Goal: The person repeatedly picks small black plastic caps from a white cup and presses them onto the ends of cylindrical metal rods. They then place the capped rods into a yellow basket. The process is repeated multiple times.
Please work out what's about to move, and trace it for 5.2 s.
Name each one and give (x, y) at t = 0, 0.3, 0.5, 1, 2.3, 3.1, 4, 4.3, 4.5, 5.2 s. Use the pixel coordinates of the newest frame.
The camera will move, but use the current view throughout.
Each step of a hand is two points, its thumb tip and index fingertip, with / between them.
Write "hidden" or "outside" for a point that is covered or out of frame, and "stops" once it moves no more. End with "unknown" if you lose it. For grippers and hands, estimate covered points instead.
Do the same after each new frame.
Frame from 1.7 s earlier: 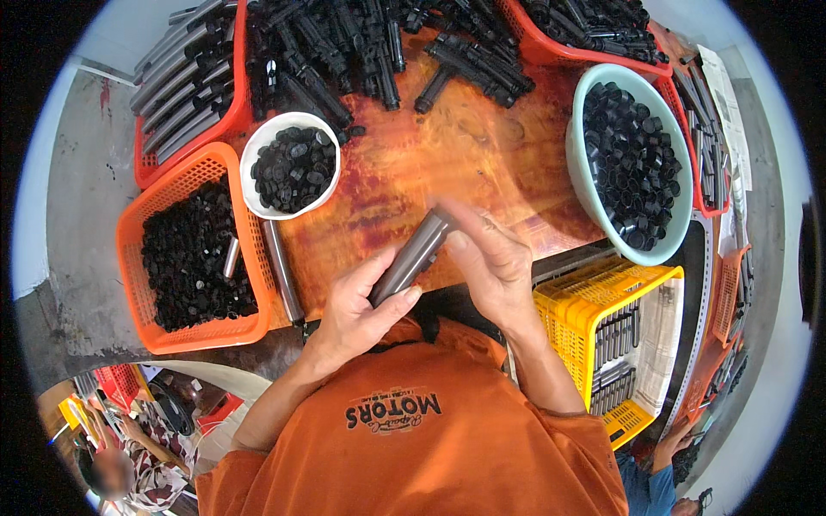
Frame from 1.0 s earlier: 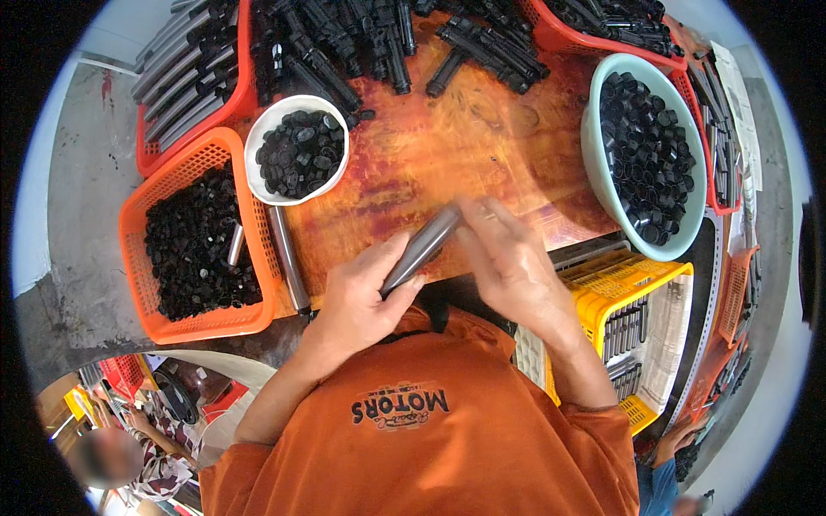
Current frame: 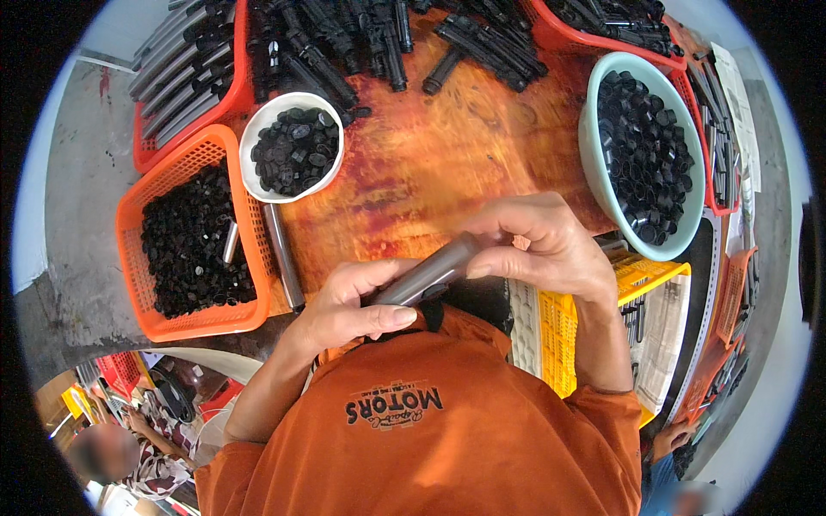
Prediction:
grey metal tube: (416, 281) (419, 285) (416, 285) (417, 284) (435, 292) (427, 271) (428, 271) (427, 274) (429, 275) (433, 320)
small black plastic cap: (470, 241) (470, 244) (471, 233) hidden (501, 236) (477, 223) (464, 239) (461, 239) (463, 237) (427, 266)
left hand: (415, 318)/(432, 274) (412, 318)/(431, 280) (399, 302)/(444, 287) (433, 307)/(436, 260) (424, 309)/(464, 277) (429, 296)/(445, 255) (434, 292)/(430, 283) (424, 296)/(430, 280) (428, 295)/(433, 279) (447, 336)/(453, 290)
right hand: (470, 279)/(462, 230) (472, 283)/(461, 219) (524, 297)/(447, 151) (472, 264)/(394, 158) (508, 257)/(407, 117) (529, 153)/(427, 114) (548, 125)/(428, 118) (567, 151)/(451, 132) (570, 171)/(442, 137) (459, 393)/(396, 207)

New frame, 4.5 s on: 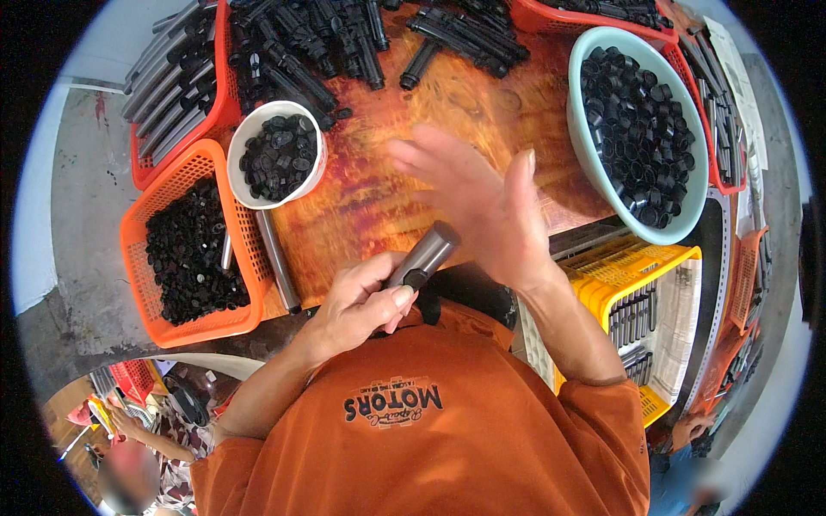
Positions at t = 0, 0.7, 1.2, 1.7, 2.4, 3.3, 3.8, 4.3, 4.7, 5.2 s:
grey metal tube: (413, 271) (420, 317) (370, 306) (300, 306) (254, 339) (557, 392) (505, 294) (453, 304) (443, 307) (417, 309)
small black plastic cap: (447, 231) (413, 262) (392, 282) (307, 282) (231, 316) (562, 408) (519, 268) (466, 259) (455, 264) (426, 264)
grey metal tube: (276, 261) (276, 261) (276, 261) (276, 261) (312, 326) (636, 333) (662, 354) (635, 347) (651, 320) (651, 309)
left hand: (410, 292)/(420, 275) (435, 333)/(440, 285) (376, 317)/(362, 287) (310, 313)/(285, 282) (289, 345)/(282, 319) (555, 368)/(593, 351) (510, 319)/(511, 285) (469, 313)/(453, 286) (458, 313)/(442, 294) (435, 314)/(416, 296)
right hand: (541, 152)/(413, 131) (428, 392)/(354, 205) (428, 205)/(365, 151) (370, 283)/(367, 256) (349, 302)/(329, 286) (620, 317)/(597, 299) (664, 342)/(662, 347) (633, 341)/(634, 347) (645, 320)/(651, 319) (644, 310)/(651, 302)

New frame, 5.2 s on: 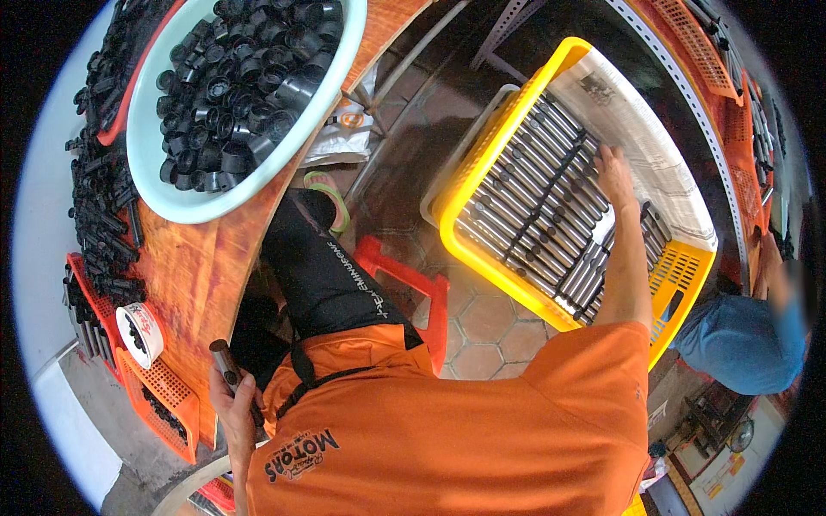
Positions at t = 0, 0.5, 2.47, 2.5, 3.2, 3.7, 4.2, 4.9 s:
grey metal tube: (234, 379) (234, 378) (241, 354) (241, 354) (240, 357) (245, 356) stops
small black plastic cap: (218, 346) (219, 344) (231, 309) (232, 309) (229, 312) (235, 311) stops
left hand: (247, 376)/(237, 367) (246, 373)/(236, 364) (256, 362)/(242, 337) (257, 363)/(242, 337) (254, 363)/(240, 338) (259, 362)/(245, 339) stops
right hand: (599, 160)/(600, 144) (603, 166)/(602, 149) (588, 161)/(608, 152) (588, 160)/(608, 152) (597, 154)/(611, 148) (585, 157)/(611, 150) (607, 193)/(608, 172) (592, 214)/(593, 185)

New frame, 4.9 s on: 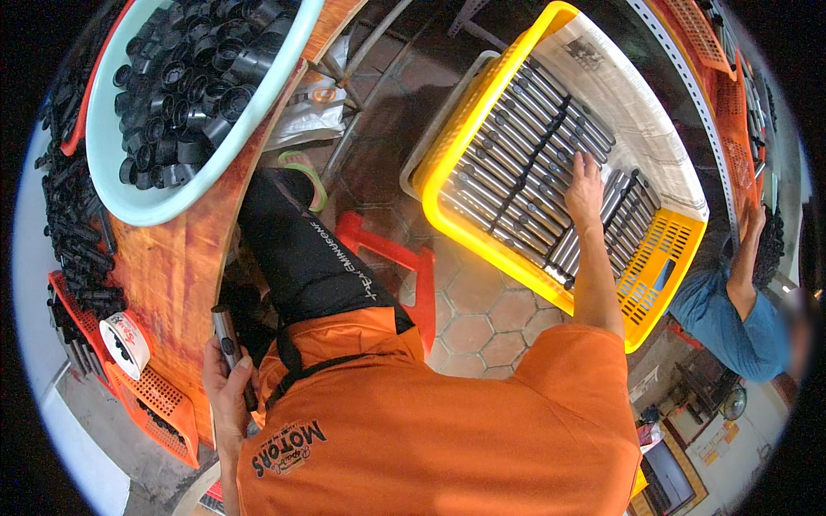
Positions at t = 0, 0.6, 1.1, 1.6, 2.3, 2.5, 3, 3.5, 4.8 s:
grey metal tube: (232, 355) (235, 356) (235, 351) (233, 348) (234, 346) (235, 347) (237, 350) (237, 346) (416, 275)
small black plastic cap: (219, 310) (222, 311) (225, 306) (224, 305) (226, 302) (225, 303) (226, 306) (228, 303) (463, 224)
left hand: (246, 358)/(231, 336) (246, 356)/(233, 336) (247, 353)/(235, 334) (245, 352)/(234, 332) (246, 350)/(236, 330) (247, 350)/(236, 330) (249, 351)/(237, 331) (249, 347)/(235, 327) (381, 323)/(385, 241)
right hand: (580, 182)/(580, 153) (574, 193)/(571, 164) (573, 198)/(570, 164) (574, 215)/(563, 181) (550, 209)/(562, 206) (546, 209)/(559, 206) (538, 215)/(556, 212) (528, 229)/(547, 219) (396, 290)/(400, 268)

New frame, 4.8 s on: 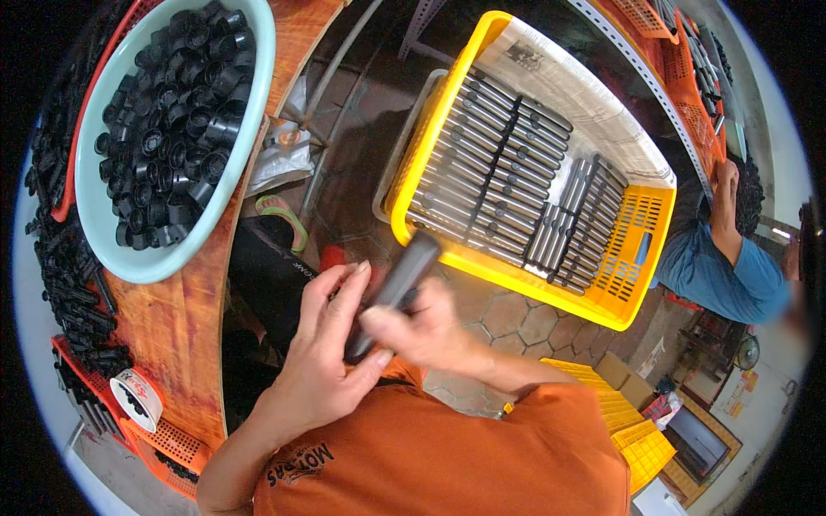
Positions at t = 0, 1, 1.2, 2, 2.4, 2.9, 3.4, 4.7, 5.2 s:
grey metal tube: (394, 294) (566, 181) (563, 177) (567, 169) hidden hidden hidden hidden hidden
shiny metal tube with side hole: hidden hidden hidden hidden hidden hidden hidden (99, 428) (139, 458)
left hand: (370, 342)/(360, 269) (256, 397)/(251, 380) (257, 398)/(251, 382) (260, 404)/(255, 389) (257, 403)/(254, 387) (240, 424)/(233, 408) (150, 466)/(143, 461) (108, 431)/(100, 435) (134, 455)/(127, 444)
right hand: (378, 311)/(379, 291) (562, 173)/(573, 181) (559, 173)/(571, 179) (557, 175)/(570, 184) (582, 172)/(586, 173) (259, 291)/(245, 294) (173, 319)/(177, 312) (180, 332)/(174, 330) (179, 475)/(169, 454)

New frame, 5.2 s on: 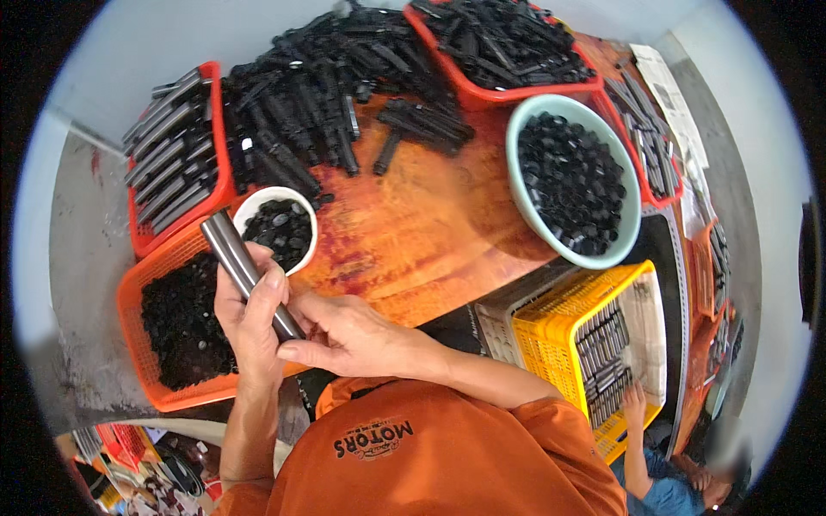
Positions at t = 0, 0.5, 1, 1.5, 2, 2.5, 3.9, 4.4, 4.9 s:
shiny metal tube with side hole: (252, 277) (369, 268) (362, 284) (386, 323) (338, 318) (339, 327) (333, 323) (326, 291) (306, 298)
long black plastic insert: hidden hidden hidden hidden hidden hidden (400, 121) (385, 282) (369, 306)
left hand: (273, 271)/(263, 249) (329, 257)/(345, 248) (326, 283)/(340, 262) (394, 345)/(391, 331) (320, 300)/(356, 320) (327, 313)/(351, 325) (344, 318)/(350, 321) (348, 282)/(348, 273) (338, 300)/(329, 288)
right hand: (289, 349)/(300, 319) (417, 286)/(398, 312) (424, 278)/(403, 302) (391, 276)/(395, 287) (421, 194)/(429, 179) (583, 163)/(588, 158) (410, 141)/(420, 128) (409, 299)/(394, 291) (410, 322)/(401, 292)

